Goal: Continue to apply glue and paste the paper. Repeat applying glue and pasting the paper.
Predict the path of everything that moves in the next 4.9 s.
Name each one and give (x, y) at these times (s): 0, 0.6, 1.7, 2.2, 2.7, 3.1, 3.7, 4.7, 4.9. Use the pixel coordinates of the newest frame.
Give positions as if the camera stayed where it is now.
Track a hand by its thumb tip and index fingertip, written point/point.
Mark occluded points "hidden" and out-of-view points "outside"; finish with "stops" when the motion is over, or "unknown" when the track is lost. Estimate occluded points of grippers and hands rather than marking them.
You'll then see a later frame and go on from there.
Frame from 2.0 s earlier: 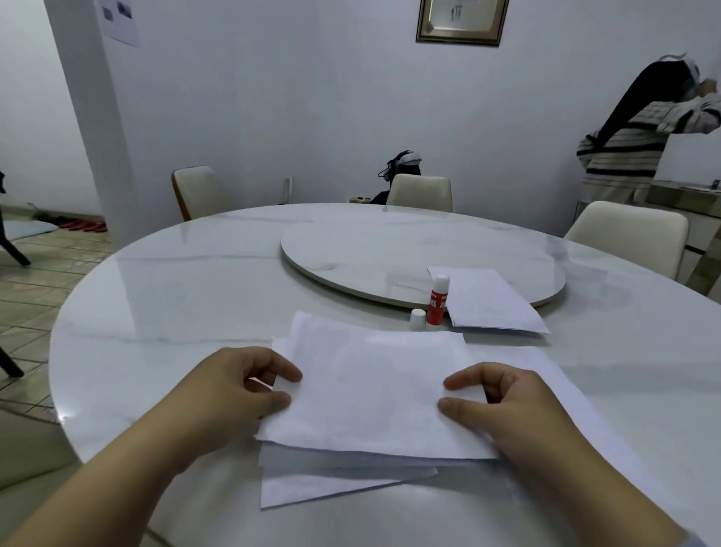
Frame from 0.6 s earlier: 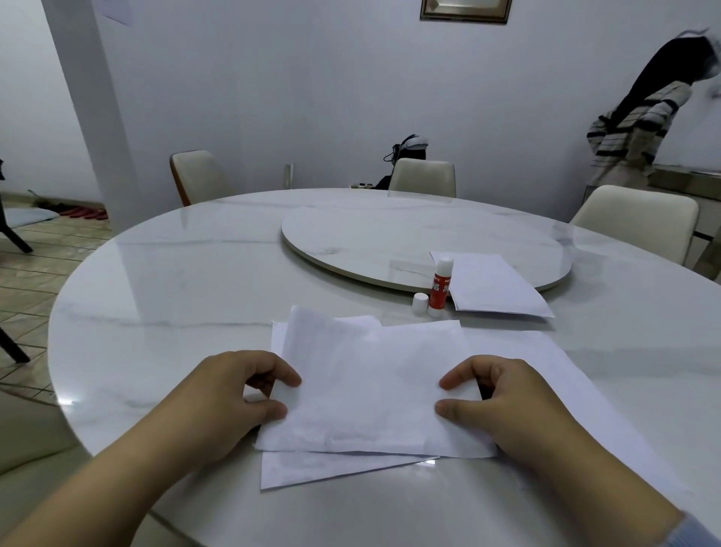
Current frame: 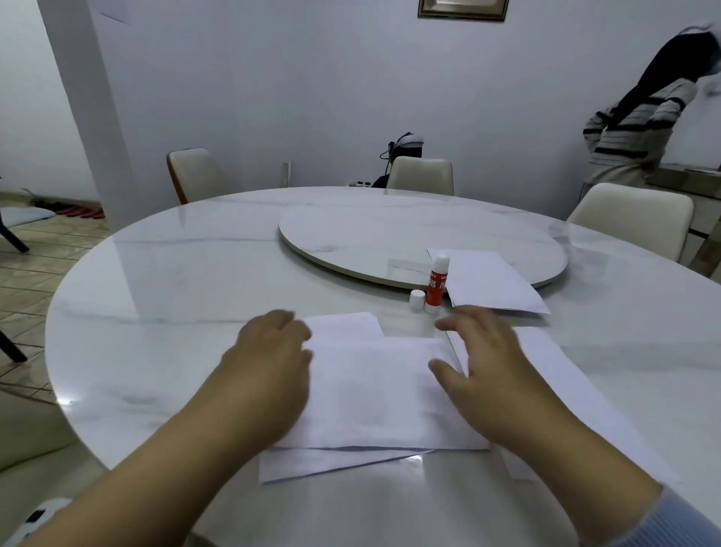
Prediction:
red and white glue stick: (436, 283) (436, 283) (436, 283) (436, 283) (436, 283) (436, 283) (435, 258) (408, 314) (428, 354)
white paper sheet: (377, 392) (377, 392) (401, 379) (515, 230) (483, 273) (476, 270) (487, 272) stops
left hand: (311, 343)/(314, 318) (343, 367)/(310, 325) (248, 308)/(262, 303) (339, 352)/(334, 328) (333, 349)/(335, 326) (336, 349)/(335, 327) (351, 359)/(339, 327) (361, 336)/(359, 307) (361, 336)/(358, 308)
right hand: (427, 354)/(431, 313) (396, 371)/(415, 332) (457, 322)/(446, 320) (534, 263)/(554, 247) (491, 299)/(502, 296) (487, 281)/(522, 290) (426, 262)/(439, 265) (390, 328)/(395, 314) (409, 368)/(404, 356)

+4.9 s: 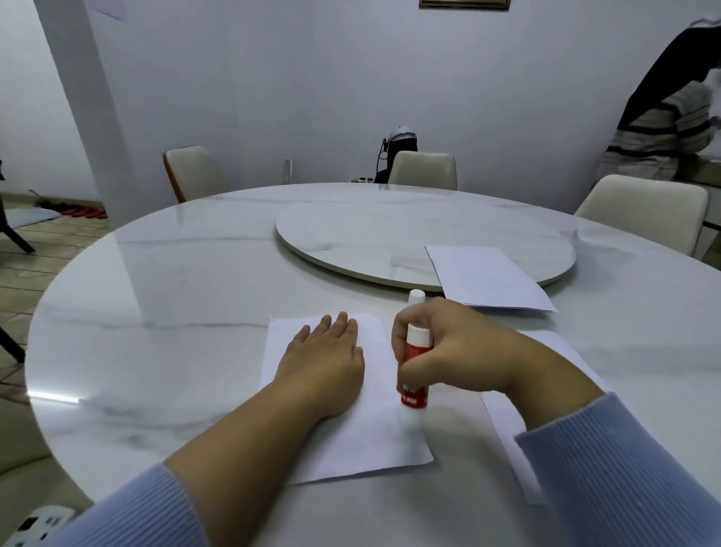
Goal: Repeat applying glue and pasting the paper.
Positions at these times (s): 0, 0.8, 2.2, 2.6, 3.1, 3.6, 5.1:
red and white glue stick: (416, 372) (429, 296) (409, 306) (392, 330) (455, 422) (417, 304) (433, 291)
white paper sheet: (347, 406) (316, 390) (352, 430) (352, 430) (324, 426) (304, 398) (334, 419)
left hand: (356, 340)/(354, 310) (370, 358)/(375, 320) (375, 370)/(366, 318) (362, 367)/(357, 327) (359, 384)/(362, 332) (374, 374)/(371, 330) (402, 403)/(406, 350)
right hand: (403, 377)/(399, 363) (429, 286)/(425, 284) (403, 302)/(402, 299) (386, 326)/(381, 326) (447, 400)/(440, 416) (420, 296)/(416, 300) (432, 305)/(419, 299)

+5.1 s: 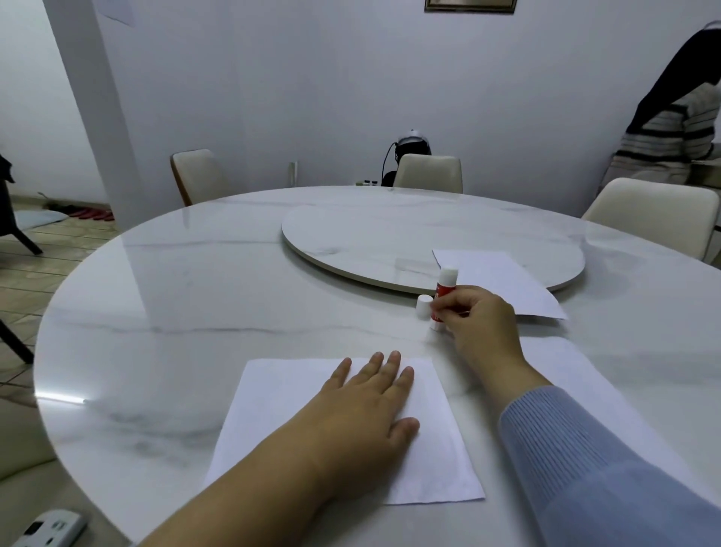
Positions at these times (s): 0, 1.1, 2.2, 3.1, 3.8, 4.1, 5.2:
white paper sheet: (591, 395) (651, 454) (363, 385) (357, 410) (357, 410) (358, 411) (400, 427)
left hand: (412, 411)/(416, 357) (392, 325)/(407, 314) (276, 394)/(287, 393) (270, 422)/(274, 418) (268, 418)/(272, 415) (269, 420)/(275, 415) (328, 379)/(317, 330)
right hand: (441, 311)/(429, 305) (603, 406)/(605, 383) (434, 396)/(428, 367) (435, 425)/(424, 399) (437, 434)/(425, 404) (435, 434)/(428, 403) (454, 385)/(459, 343)

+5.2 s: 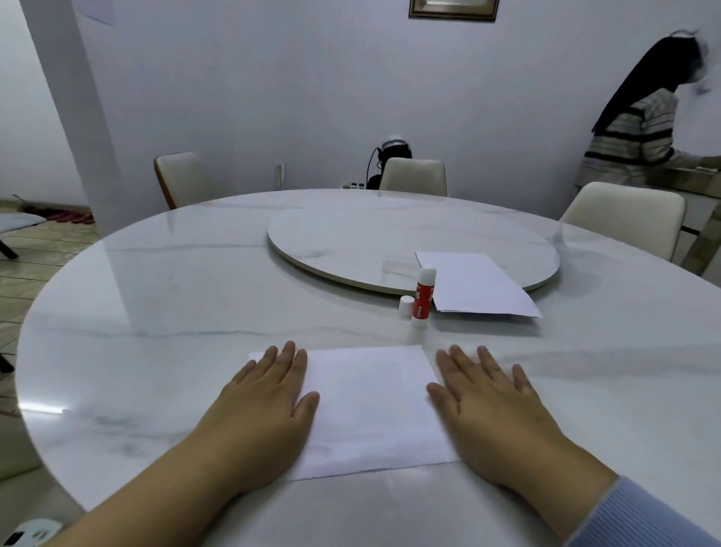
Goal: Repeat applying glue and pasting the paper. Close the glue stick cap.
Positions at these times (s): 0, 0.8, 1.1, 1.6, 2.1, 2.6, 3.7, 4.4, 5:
red and white glue stick: (424, 297) (424, 297) (424, 297) (424, 297) (424, 297) (424, 297) (424, 296) (372, 293) (366, 294)
white paper sheet: (474, 283) (479, 270) (611, 174) (360, 321) (382, 404) (384, 411) (378, 409) stops
left hand: (311, 379)/(301, 331) (260, 324)/(268, 294) unknown
right hand: (432, 382)/(438, 342) (537, 273)/(544, 261) (643, 161)/(644, 146) (474, 301)/(466, 283) (451, 378)/(455, 363) (449, 379)/(462, 371) (410, 295)/(422, 296) (397, 316)/(380, 331) (391, 320)/(372, 319)

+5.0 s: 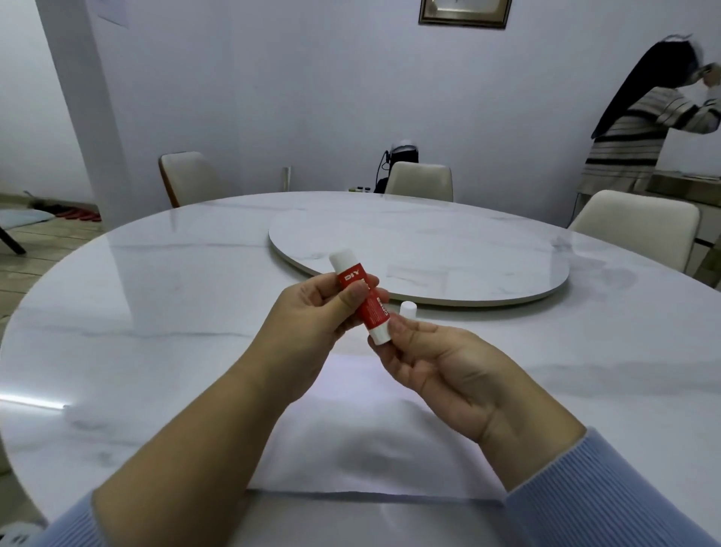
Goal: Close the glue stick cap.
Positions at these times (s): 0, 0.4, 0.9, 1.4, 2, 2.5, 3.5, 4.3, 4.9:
red and white glue stick: (363, 298) (365, 299) (366, 304) (357, 295) (362, 301) (361, 320) (377, 323) (385, 325) (384, 324)
small white glue cap: (408, 310) (408, 310) (408, 310) (408, 310) (408, 310) (403, 303) (391, 286) stops
left hand: (362, 286)/(376, 280) (359, 287)/(376, 281) (364, 290)/(381, 288) (352, 284)/(370, 279) (359, 291)/(375, 286) (361, 293)/(397, 299) (379, 299)/(403, 315) stops
right hand: (389, 326)/(370, 324) (384, 333)/(370, 323) (390, 324)/(374, 347) (386, 311)/(373, 323) (372, 342)/(387, 313) (412, 317)/(394, 303) (405, 269)/(386, 272) (387, 268)/(376, 270) (402, 266)/(372, 266)

